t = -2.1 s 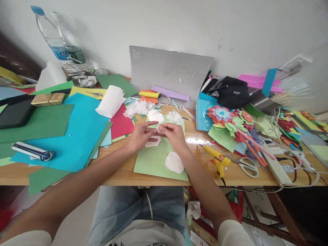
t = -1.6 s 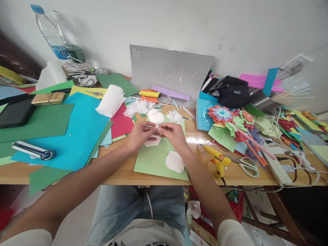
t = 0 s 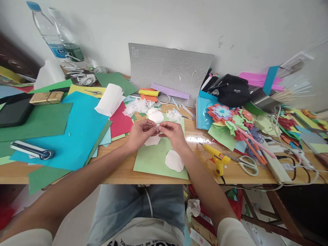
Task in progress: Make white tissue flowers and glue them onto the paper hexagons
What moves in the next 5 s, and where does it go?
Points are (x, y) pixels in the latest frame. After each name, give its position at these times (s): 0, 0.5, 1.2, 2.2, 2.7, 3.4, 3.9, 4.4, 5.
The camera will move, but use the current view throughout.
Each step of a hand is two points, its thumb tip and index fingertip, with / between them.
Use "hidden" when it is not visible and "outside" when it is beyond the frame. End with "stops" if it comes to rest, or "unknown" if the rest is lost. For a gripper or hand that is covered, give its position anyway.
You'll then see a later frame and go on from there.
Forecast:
small white tissue piece: (158, 128) (158, 129) (158, 128) (157, 127) (175, 116) hidden hidden hidden hidden
left hand: (160, 128)/(156, 127) (159, 129)/(157, 129) (158, 128)/(157, 129) (159, 127)/(156, 129) (156, 132)/(157, 134) (151, 126)/(152, 128) (125, 110)/(126, 110) (126, 107)/(127, 108) (132, 106)/(133, 110)
right hand: (158, 127)/(158, 127) (158, 127)/(158, 127) (160, 126)/(159, 127) (157, 127)/(157, 129) (176, 117)/(174, 117) (180, 114)/(178, 114) (181, 112)/(178, 112) (175, 114)/(172, 115) (168, 118)/(166, 118)

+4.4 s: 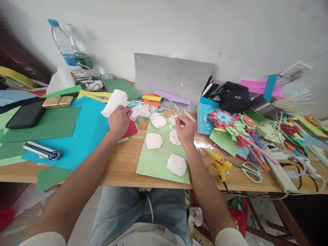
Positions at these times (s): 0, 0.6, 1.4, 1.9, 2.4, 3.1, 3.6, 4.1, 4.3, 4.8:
small white tissue piece: hidden (137, 111) (160, 131) (160, 131) (160, 131) (160, 133) (160, 132) stops
left hand: (131, 112)/(132, 113) (137, 111)/(137, 114) (161, 130)/(160, 131) (160, 129)/(159, 129) (159, 128)/(159, 128) (161, 132)/(160, 129) (161, 132)/(159, 129) (162, 131)/(159, 128) (160, 129)/(158, 128) (162, 132)/(160, 130)
right hand: (177, 119)/(174, 120) (171, 122)/(168, 123) (161, 128)/(160, 127) (163, 131)/(161, 129) (166, 131)/(161, 132) (160, 133)/(161, 132) (163, 130)/(162, 131) (164, 129)/(163, 129) (164, 129)/(163, 129) (161, 131)/(161, 132)

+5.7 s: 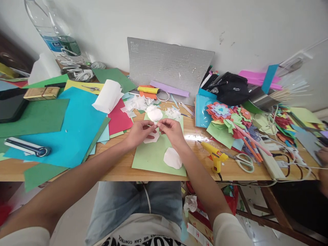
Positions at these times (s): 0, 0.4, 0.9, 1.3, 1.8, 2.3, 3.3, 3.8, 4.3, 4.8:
small white tissue piece: (156, 124) (165, 117) hidden hidden hidden hidden hidden hidden hidden hidden
small white tissue piece: hidden hidden hidden hidden (129, 108) (154, 119) (155, 124) stops
left hand: (160, 125)/(157, 129) (156, 124)/(153, 128) (124, 108)/(124, 107) (120, 106)/(121, 106) (128, 113)/(130, 114) (153, 121)/(151, 121) (154, 123)/(154, 123) (155, 123)/(154, 124) (156, 123)/(154, 125) (154, 121)/(155, 123)
right hand: (157, 123)/(158, 125) (165, 119)/(165, 120) (178, 114)/(175, 113) (178, 112)/(174, 112) (180, 111)/(176, 111) (159, 121)/(158, 117) (161, 123)/(158, 124) (157, 123)/(158, 122) (155, 124)/(155, 123) (158, 125)/(152, 123)

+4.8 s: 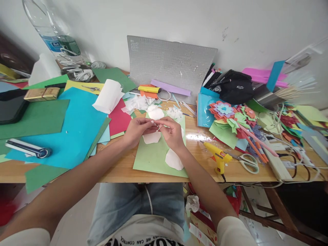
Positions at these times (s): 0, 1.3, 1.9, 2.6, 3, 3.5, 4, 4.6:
small white tissue piece: (156, 124) (164, 116) (163, 118) (162, 118) (162, 116) (164, 119) (173, 110) hidden
left hand: (156, 121)/(156, 123) (167, 117)/(166, 117) (164, 119)/(162, 116) (164, 118)/(162, 116) (163, 116)/(162, 114) (166, 119)/(163, 116) (146, 106)/(147, 103) (124, 107)/(124, 110)
right hand: (159, 125)/(153, 123) (166, 115)/(164, 115) (165, 117)/(163, 117) (164, 118)/(160, 116) (165, 119)/(159, 116) (165, 117)/(164, 119) (173, 111)/(172, 112) (180, 108)/(177, 110)

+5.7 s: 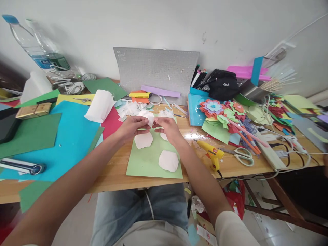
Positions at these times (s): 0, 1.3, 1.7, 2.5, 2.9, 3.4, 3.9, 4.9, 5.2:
small white tissue piece: (151, 122) (148, 128) stops
left hand: (149, 120)/(148, 123) (148, 125)/(147, 125) (149, 125)/(147, 125) (151, 127)/(149, 127) (151, 128)/(149, 128) (151, 127)/(149, 131) (152, 128)/(153, 129) (153, 129)/(150, 131) (155, 130)/(151, 134)
right hand: (154, 118)/(153, 121) (152, 129)/(147, 128) (153, 127)/(148, 126) (150, 128)/(151, 130) (148, 129)/(151, 131) (149, 129)/(150, 132) (152, 126)/(151, 130) stops

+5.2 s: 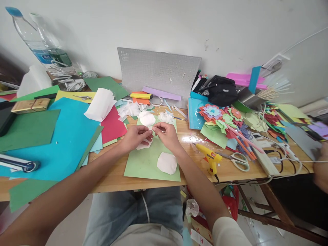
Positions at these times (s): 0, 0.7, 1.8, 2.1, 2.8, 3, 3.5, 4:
small white tissue piece: (151, 128) (167, 117) hidden hidden hidden hidden hidden hidden
left hand: (156, 131)/(152, 135) (125, 117)/(123, 119) (151, 126)/(150, 129) (151, 128)/(149, 128) (148, 125)/(149, 127) (149, 126)/(149, 127) (153, 129)/(150, 126) (153, 130)/(149, 131)
right hand: (153, 128)/(153, 131) (170, 116)/(168, 117) (152, 126)/(151, 127) (152, 127)/(151, 125) (154, 131)/(147, 130) (155, 130)/(149, 131) (152, 129)/(152, 131) (150, 130)/(151, 132)

